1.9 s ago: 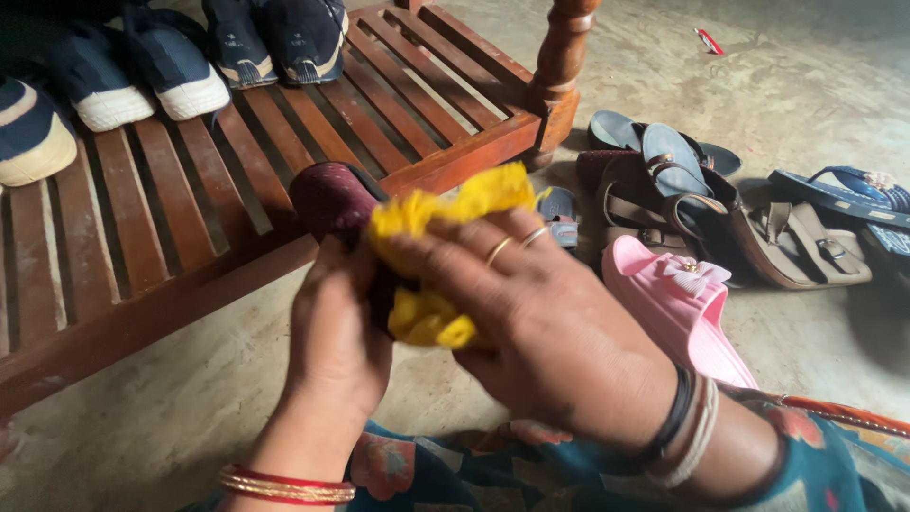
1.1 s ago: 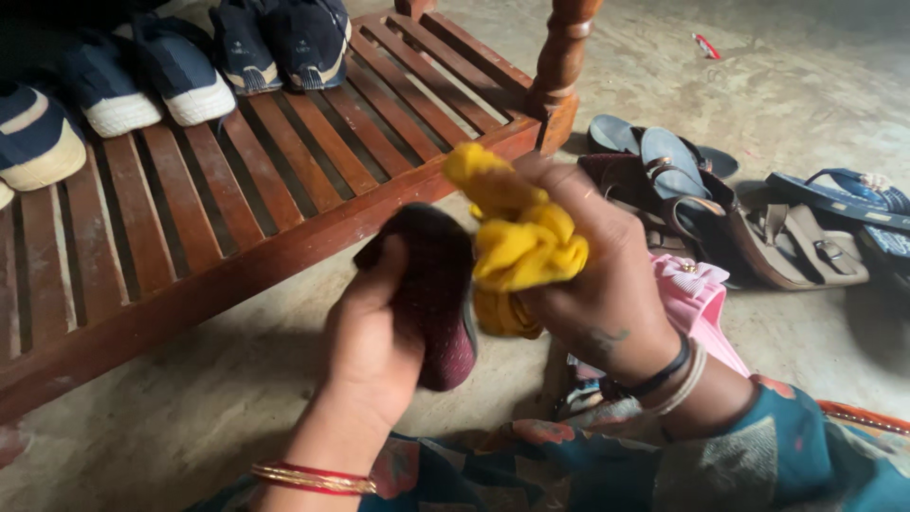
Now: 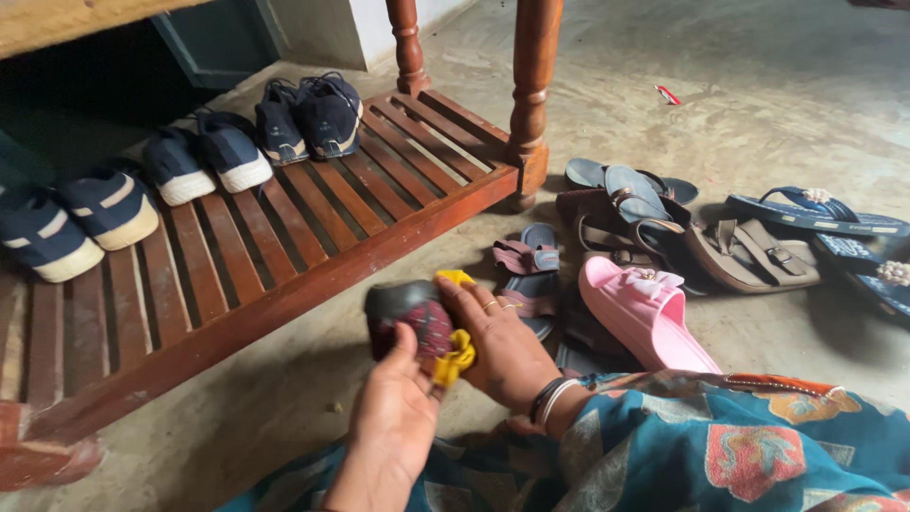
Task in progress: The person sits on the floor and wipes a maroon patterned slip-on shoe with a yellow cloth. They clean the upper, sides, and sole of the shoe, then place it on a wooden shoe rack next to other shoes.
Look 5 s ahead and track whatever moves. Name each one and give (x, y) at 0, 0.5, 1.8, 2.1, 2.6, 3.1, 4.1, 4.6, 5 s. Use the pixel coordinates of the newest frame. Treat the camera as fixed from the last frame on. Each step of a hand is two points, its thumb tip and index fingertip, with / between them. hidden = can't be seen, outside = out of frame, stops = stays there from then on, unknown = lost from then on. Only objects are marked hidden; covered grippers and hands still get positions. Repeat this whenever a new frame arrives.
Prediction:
maroon patterned slip-on shoe: (409, 323) (461, 304) (424, 249) (414, 243) (400, 253) (444, 268) (374, 245) (361, 236) (370, 245)
yellow cloth: (454, 334) (522, 229) (432, 278) (410, 312) (410, 327) (466, 260) (445, 273) (383, 349) (421, 333)
left hand: (402, 325)/(421, 321) (372, 335)/(433, 361) (384, 289)/(412, 275) (430, 324)/(406, 278) (418, 319)/(381, 277) (455, 327)/(427, 269) (340, 293)/(374, 272) (337, 285)/(404, 269) (333, 284)/(395, 271)
right hand: (448, 367)/(440, 274) (501, 291)/(475, 246) (432, 326)/(434, 254) (442, 347)/(413, 282) (436, 368)/(410, 291) (466, 301)/(460, 211) (427, 333)/(426, 233) (418, 402)/(381, 347) (443, 364)/(418, 329)

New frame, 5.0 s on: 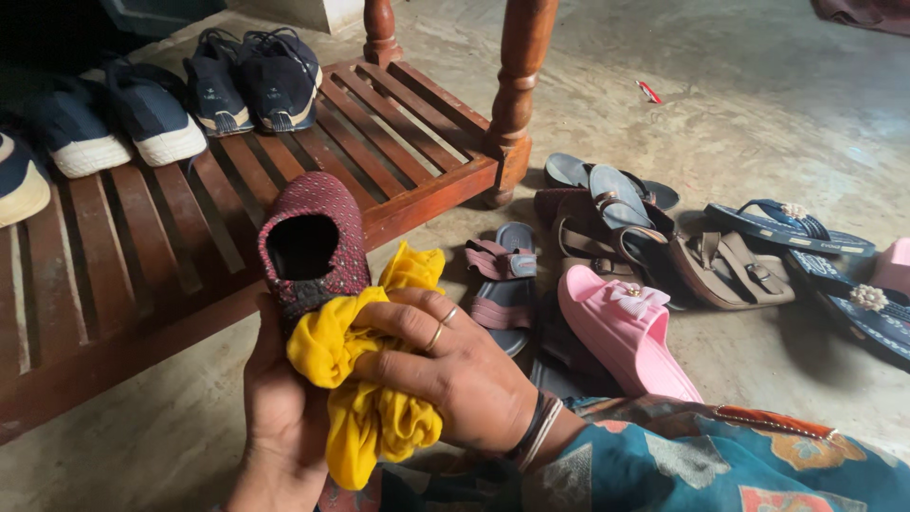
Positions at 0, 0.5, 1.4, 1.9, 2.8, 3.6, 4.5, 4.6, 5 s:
maroon patterned slip-on shoe: (313, 253) (328, 241) (400, 280) (417, 260) (417, 303) (427, 282) (425, 281) (423, 272) (435, 272)
yellow cloth: (367, 370) (366, 338) (407, 301) (389, 321) (435, 264) (495, 205) (527, 204) (519, 235) (528, 253)
left hand: (262, 298)/(342, 286) (267, 302)/(326, 275) (363, 329)/(379, 299) (405, 348)/(389, 292) (420, 350)/(398, 306) (426, 357)/(404, 295) (389, 327)/(398, 280) (354, 319)/(391, 277) (373, 313)/(444, 328)
right hand: (393, 408)/(364, 366) (379, 380)/(375, 295) (429, 356)/(405, 278) (423, 351)/(383, 300) (450, 306)/(438, 238) (492, 258)/(495, 194) (511, 225)/(495, 207) (490, 244)/(463, 224) (534, 218)/(468, 207)

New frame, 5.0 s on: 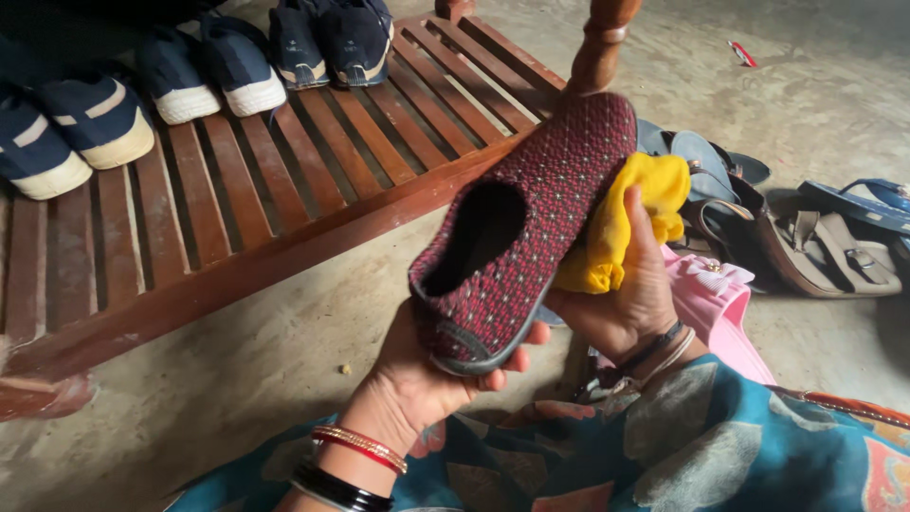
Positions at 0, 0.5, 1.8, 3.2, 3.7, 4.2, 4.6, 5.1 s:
maroon patterned slip-on shoe: (522, 235) (504, 243) (528, 207) (485, 220) (495, 242) (531, 278) (477, 231) (543, 253)
yellow cloth: (626, 220) (592, 207) (476, 285) (438, 311) (493, 263) (607, 180) (450, 280) (635, 146)
left hand: (455, 272)/(528, 293) (449, 263)/(484, 268) (428, 250)/(474, 241) (410, 266)/(446, 254) (425, 269)/(457, 257) (475, 287)/(510, 279) (425, 282)/(448, 262) (457, 270)/(504, 262)
right hand: (640, 182)/(560, 169) (550, 236)/(540, 213) (494, 332)/(478, 280) (468, 343)/(429, 285) (491, 310)/(490, 235) (595, 205)/(617, 150) (464, 330)/(451, 272) (613, 172)/(633, 127)

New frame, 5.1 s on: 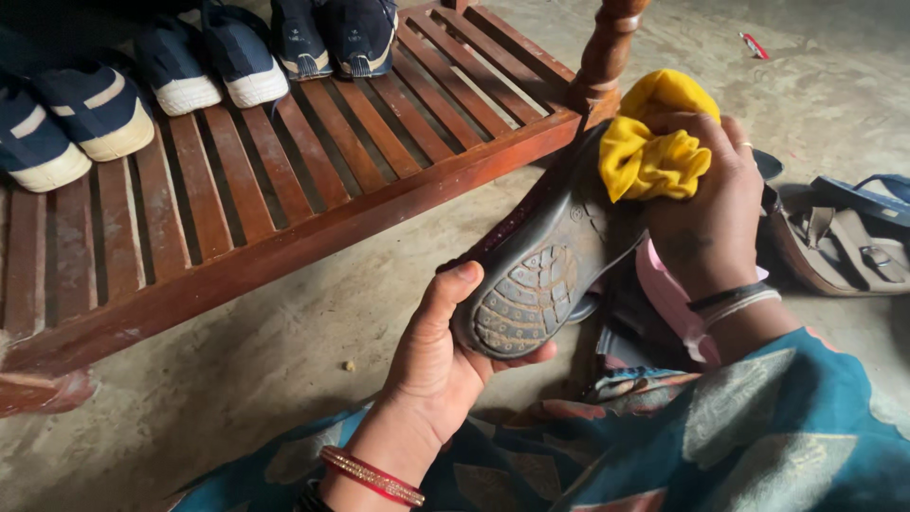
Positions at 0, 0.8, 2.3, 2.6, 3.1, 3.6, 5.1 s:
maroon patterned slip-on shoe: (557, 249) (539, 228) (526, 230) (530, 194) hidden hidden (565, 171)
yellow cloth: (654, 139) (659, 166) (619, 165) (539, 264) hidden hidden (590, 144)
left hand: (469, 265)/(516, 257) (503, 291)/(507, 242) (406, 221)/(545, 206) (376, 259)/(510, 204) unknown
right hand: (630, 166)/(652, 119) (628, 170)/(617, 148) (663, 185)/(622, 150) (537, 366)/(515, 294) unknown

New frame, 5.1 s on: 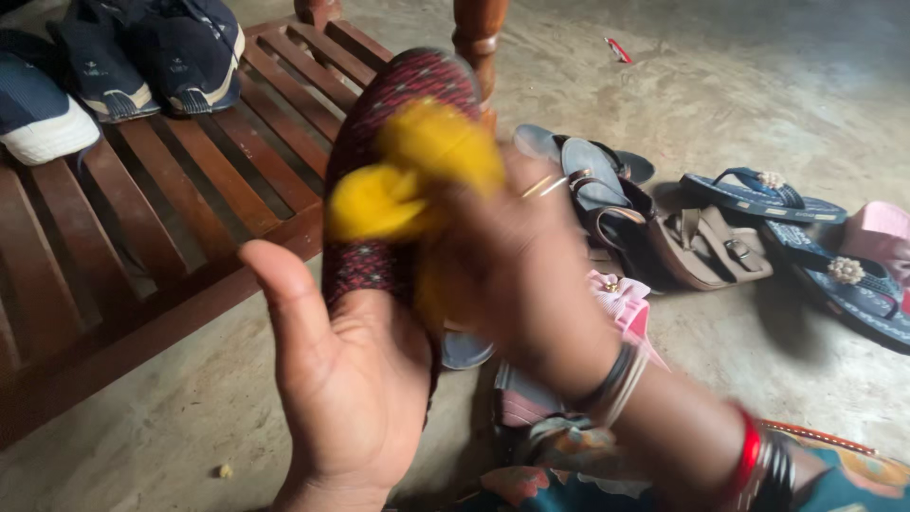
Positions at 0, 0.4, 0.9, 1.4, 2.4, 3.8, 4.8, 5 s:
maroon patterned slip-on shoe: (391, 213) (436, 253) (378, 256) (361, 247) (440, 275) (443, 263) (346, 261) (412, 276)
yellow cloth: (415, 182) (513, 152) (468, 180) (342, 314) (474, 172) (501, 151) (355, 361) (421, 225)
left hand: (238, 257)/(407, 183) (287, 288)/(460, 221) (211, 310)/(410, 219) (186, 291)/(362, 234) (334, 326)/(466, 270) (355, 368)/(454, 257) (201, 275)/(362, 276) (319, 319)/(424, 278)
right hand: (424, 249)/(404, 178) (513, 187)/(499, 130) (478, 235)/(464, 181) (381, 370)/(355, 307) (483, 218)/(458, 143) (505, 175)/(486, 92) (354, 427)/(316, 346) (440, 251)/(441, 183)

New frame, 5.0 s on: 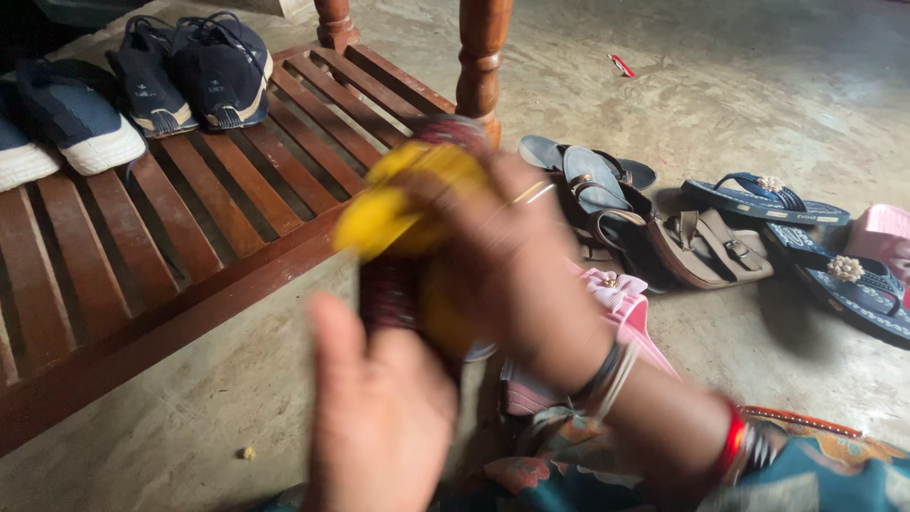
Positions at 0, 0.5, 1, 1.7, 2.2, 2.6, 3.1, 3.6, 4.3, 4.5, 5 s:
maroon patterned slip-on shoe: (405, 263) (335, 241) (398, 256) (383, 276) (454, 265) (280, 244) (410, 273) (390, 274) (360, 233) (434, 267) (380, 215)
yellow cloth: (412, 210) (329, 374) (410, 228) (407, 201) (497, 123) (282, 348) (443, 165) (398, 209) (372, 247) (484, 146) (358, 251)
left hand: (314, 307)/(418, 266) (216, 273)/(368, 258) (300, 311)/(411, 267) (263, 304)/(393, 232) (339, 314)/(449, 243) (116, 295)/(281, 258) (272, 313)/(438, 248) (269, 291)/(417, 229) (254, 290)/(361, 312) (353, 301)/(413, 379) (274, 299)/(371, 241)
right hand: (432, 236)/(432, 169) (345, 398)/(308, 310) (387, 293)/(383, 194) (400, 275)/(440, 161) (486, 176)/(494, 96) (328, 425)/(316, 326) (447, 234)/(454, 146) (426, 268)/(416, 175) (399, 305)/(390, 210) (481, 209)/(484, 124) (386, 310)/(361, 198)

